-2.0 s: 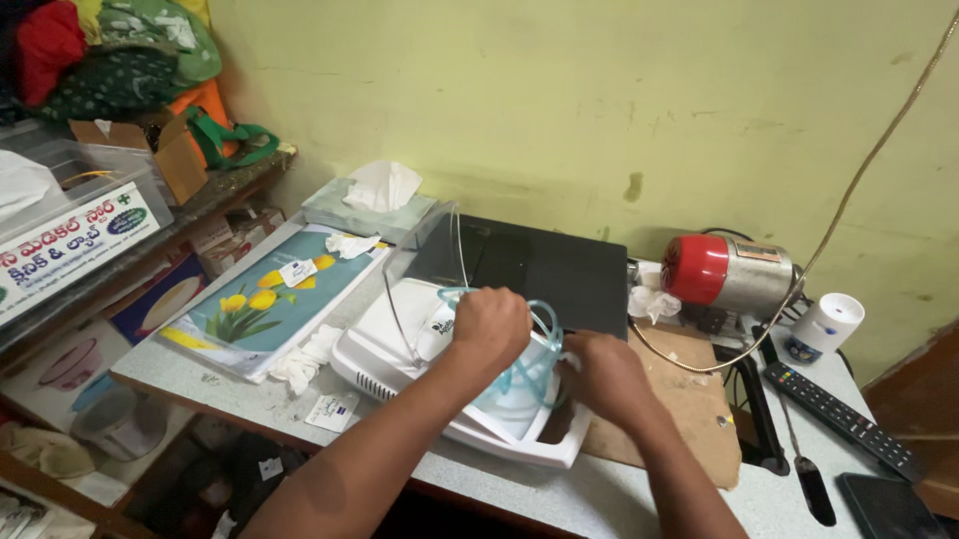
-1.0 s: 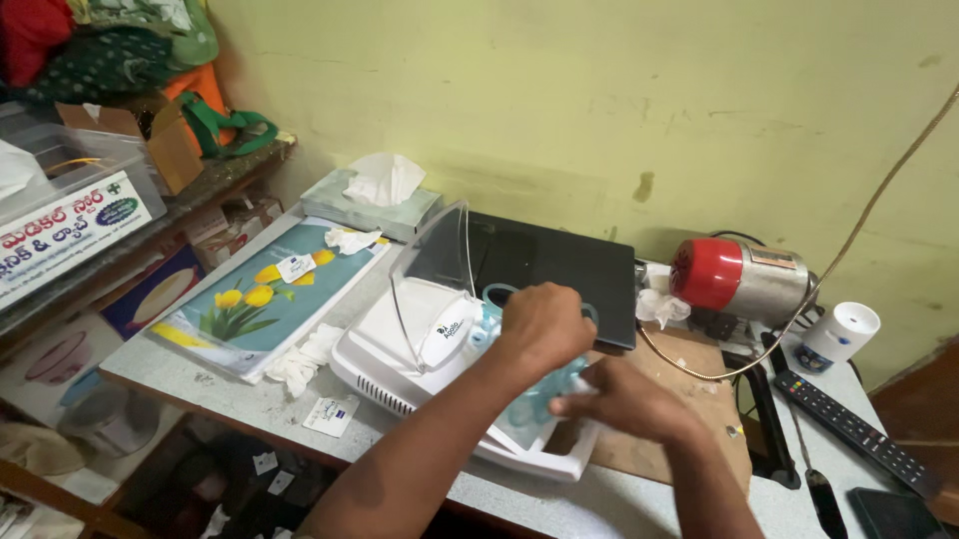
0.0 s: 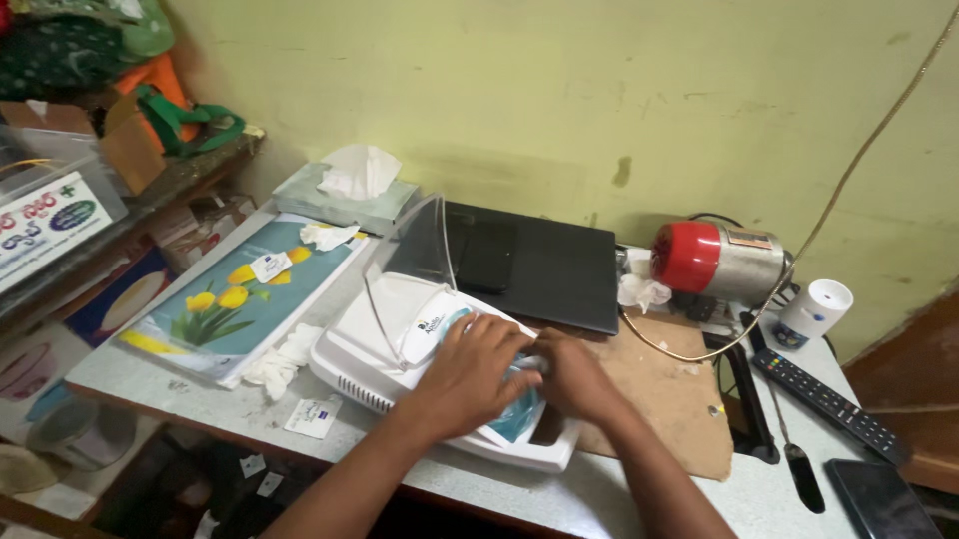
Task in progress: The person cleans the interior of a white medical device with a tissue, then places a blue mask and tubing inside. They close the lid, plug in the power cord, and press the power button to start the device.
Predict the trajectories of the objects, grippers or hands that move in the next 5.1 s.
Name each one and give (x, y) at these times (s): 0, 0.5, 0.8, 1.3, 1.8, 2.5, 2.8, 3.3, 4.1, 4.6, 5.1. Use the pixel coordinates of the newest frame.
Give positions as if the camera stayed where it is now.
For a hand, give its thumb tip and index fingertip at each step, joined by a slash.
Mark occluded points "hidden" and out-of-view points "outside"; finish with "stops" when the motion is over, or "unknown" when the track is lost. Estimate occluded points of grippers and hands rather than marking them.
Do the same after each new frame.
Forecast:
clear plastic lid: (409, 274) (409, 274) (409, 274) (409, 274) (407, 285) (461, 305) (486, 345) (488, 362) (488, 364) stops
blue mask with tubing: (506, 382) (501, 381) (497, 375) (496, 369) (499, 371) (491, 371) (485, 378) (480, 389) stops
small white tissue: (530, 361) (546, 362) (523, 373) (550, 299) hidden hidden hidden (561, 375) (564, 377) hidden hidden
left hand: (534, 384)/(524, 335) (532, 396)/(529, 343) (501, 414)/(491, 350) (541, 409)/(520, 347) (516, 397)/(514, 354) (538, 418)/(502, 352) (522, 432)/(492, 370) (489, 456)/(479, 409) (519, 448)/(519, 408) (534, 477)/(525, 412) (538, 467)/(529, 409)
right hand: (534, 381)/(520, 350) (528, 402)/(527, 360) (507, 413)/(499, 356) (524, 288)/(532, 287) (406, 269)/(387, 248) (490, 297)/(473, 287) (545, 386)/(526, 361) (552, 423)/(534, 392) (570, 438)/(531, 402) (561, 443)/(528, 416) (570, 433)/(534, 410)

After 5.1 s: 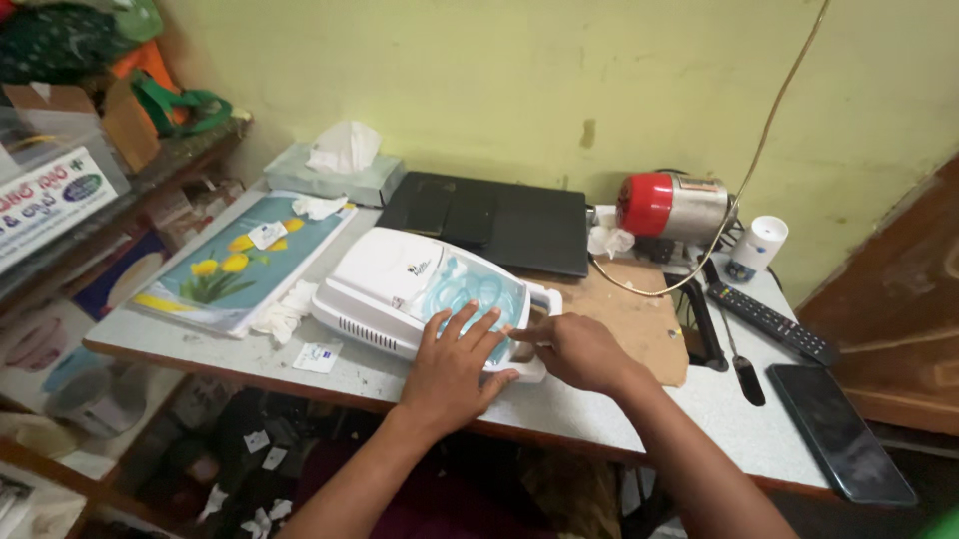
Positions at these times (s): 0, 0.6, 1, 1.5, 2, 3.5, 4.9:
clear plastic lid: (474, 302) (477, 299) (452, 296) stops
small white tissue: hidden (534, 308) (481, 233) (469, 264) (446, 238) (448, 235) (417, 301)
left hand: (514, 373)/(505, 327) (482, 304)/(474, 288) (475, 329)/(398, 261) (458, 344)/(407, 262) (468, 346)/(412, 261) (446, 334)/(368, 256) (331, 284)/(329, 262)
right hand: (543, 351)/(511, 334) (511, 327)/(511, 315) (460, 291)/(475, 230) (458, 332)/(462, 274) (436, 279)/(438, 244) (443, 282)/(440, 240) (435, 392)/(416, 322)

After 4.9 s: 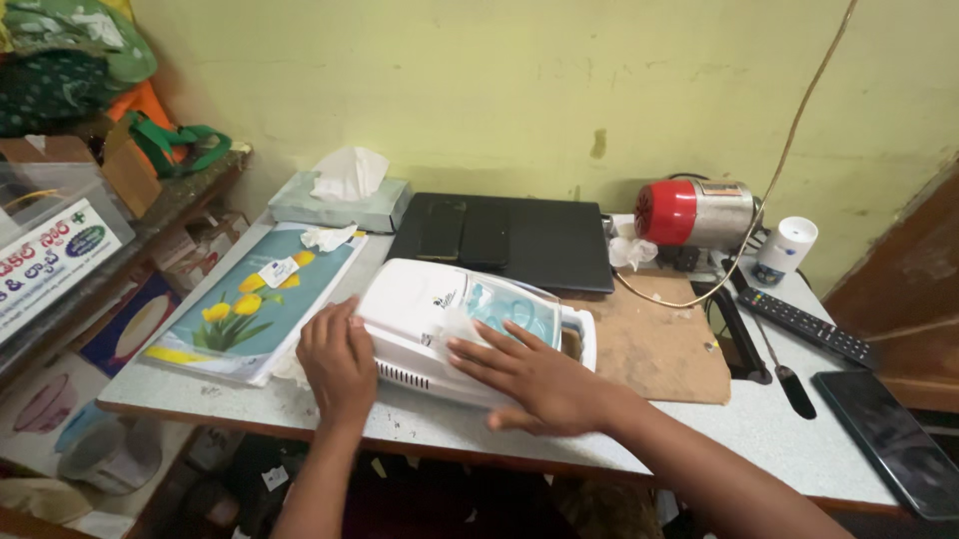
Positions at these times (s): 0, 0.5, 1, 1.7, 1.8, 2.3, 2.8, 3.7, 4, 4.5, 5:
small white tissue: (456, 332) (541, 279) (481, 293) (463, 261) (461, 262) (555, 286) (538, 351) (497, 346) (514, 366) (386, 315) (394, 317)
left hand: (362, 319)/(357, 296) (457, 328)/(458, 321) (467, 332)/(461, 286) (495, 362)/(470, 321) (496, 364)/(470, 321) (495, 365)/(476, 319) (493, 371)/(474, 323) (461, 376)/(422, 284) (368, 317)/(358, 279) (319, 323)/(338, 290) (325, 315)/(347, 292)
right hand: (486, 428)/(456, 353) (525, 338)/(531, 288) (471, 367)/(477, 303) (454, 286)/(451, 263) (452, 284)/(448, 263) (512, 326)/(542, 286) (481, 441)/(530, 370) (516, 433)/(487, 370) (530, 478)/(499, 387) (393, 412)/(377, 335) (413, 420)/(393, 340)

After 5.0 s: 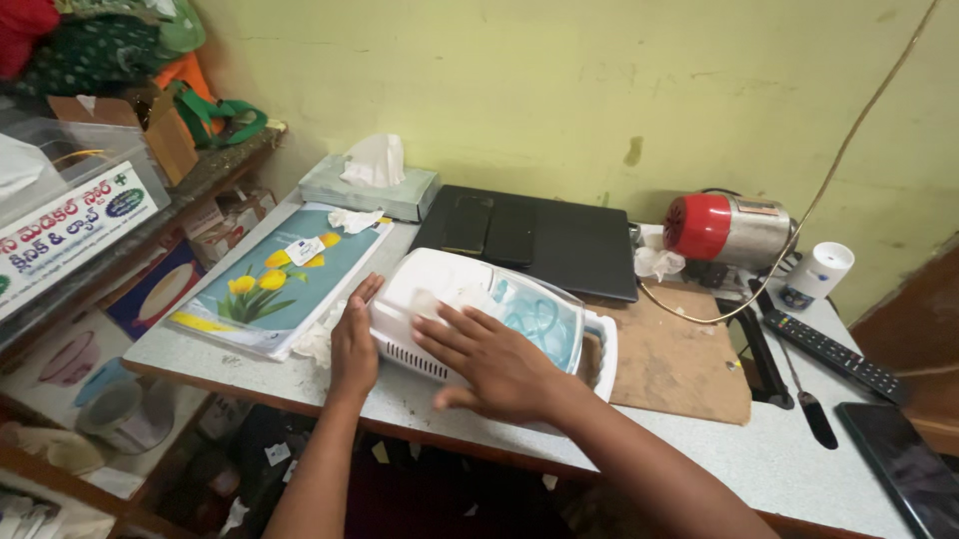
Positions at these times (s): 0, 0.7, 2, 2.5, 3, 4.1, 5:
small white tissue: (426, 307) (371, 299) (423, 262) (388, 281) (465, 282) (479, 259) (594, 341)
left hand: (354, 299)/(376, 278) (339, 299)/(359, 277) (373, 298)/(370, 277) (386, 303)/(375, 277) (383, 303)/(375, 277) (383, 303)/(376, 277) (372, 290)/(380, 282)
right hand: (436, 412)/(421, 330) (389, 348)/(378, 291) (429, 300)/(445, 254) (387, 307)/(390, 259) (472, 344)/(482, 284) (489, 242)/(495, 251) (575, 340)/(617, 317)

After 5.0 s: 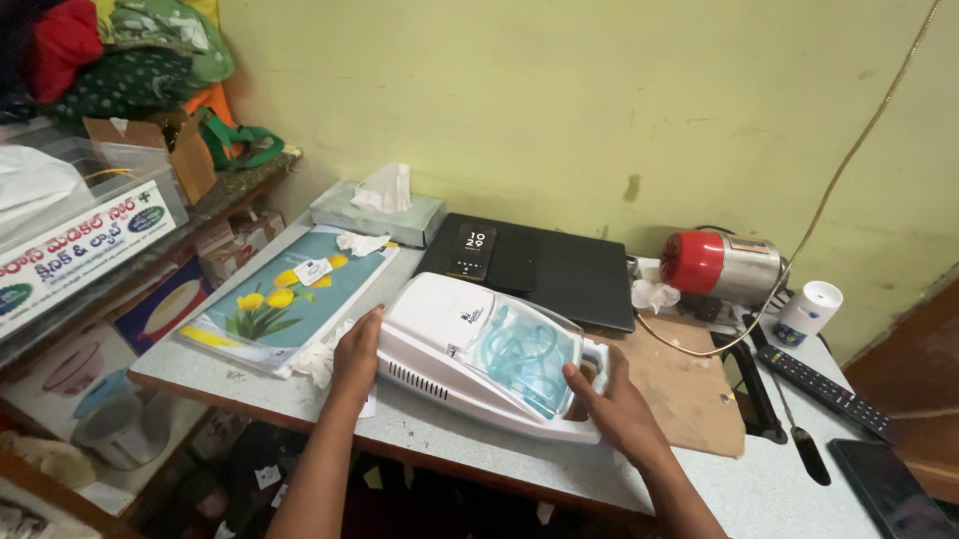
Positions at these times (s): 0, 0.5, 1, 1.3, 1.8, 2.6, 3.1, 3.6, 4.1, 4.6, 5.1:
white nebulizer machine: (487, 356) (500, 341) (505, 331) (506, 328) (497, 332) stops
small white tissue: (587, 370) (617, 326) (588, 273) (593, 267) (424, 327) (424, 329) (424, 326) (422, 323) (440, 315) (448, 310) (451, 310)
white power cord with plug: hidden hidden hidden hidden hidden hidden (380, 369) (389, 390) (358, 384) (317, 345) (342, 349)
left hand: (375, 314)/(383, 307) (383, 344)/(372, 325) (410, 376)/(402, 358) (409, 384)/(395, 349) (422, 396)/(412, 346) (412, 377)/(398, 345) (375, 370)/(375, 348) (388, 390)/(374, 383) (342, 367)/(336, 356) (288, 309)/(279, 300) (396, 366)/(387, 379)
right hand: (569, 368)/(610, 347) (589, 340)/(612, 292) (578, 295)/(570, 252) (582, 284)/(581, 248) (411, 335)/(417, 317) (407, 334)/(417, 317) (407, 333)/(415, 317) (407, 330)/(414, 314) (423, 319)/(432, 306) (429, 311)/(442, 303) (433, 307)/(447, 304)

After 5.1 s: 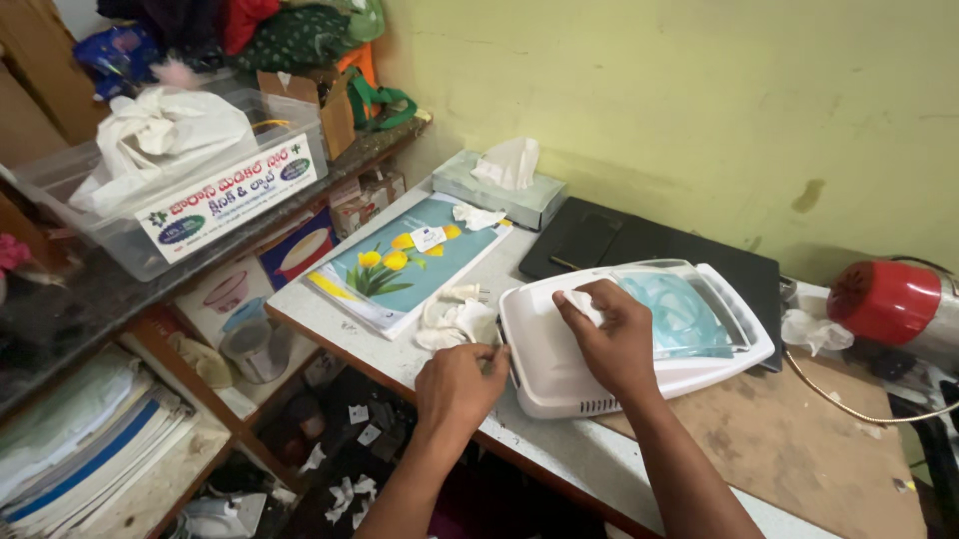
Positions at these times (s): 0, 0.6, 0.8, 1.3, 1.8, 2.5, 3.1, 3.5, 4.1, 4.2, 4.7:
white power cord with plug: (457, 322) (477, 344) (467, 350) (469, 306) (424, 292) (431, 242) (429, 254) (417, 296) (424, 241) (431, 249) (428, 277)
left hand: (508, 352)/(495, 362) (484, 363)/(485, 372) (479, 368)/(464, 365) (498, 336)/(489, 320) (422, 279)/(428, 293) (455, 248)/(448, 240) (493, 321)/(488, 321) (464, 321)/(465, 324) (443, 269)/(437, 253) (438, 261)/(438, 237) (515, 332)/(528, 291)

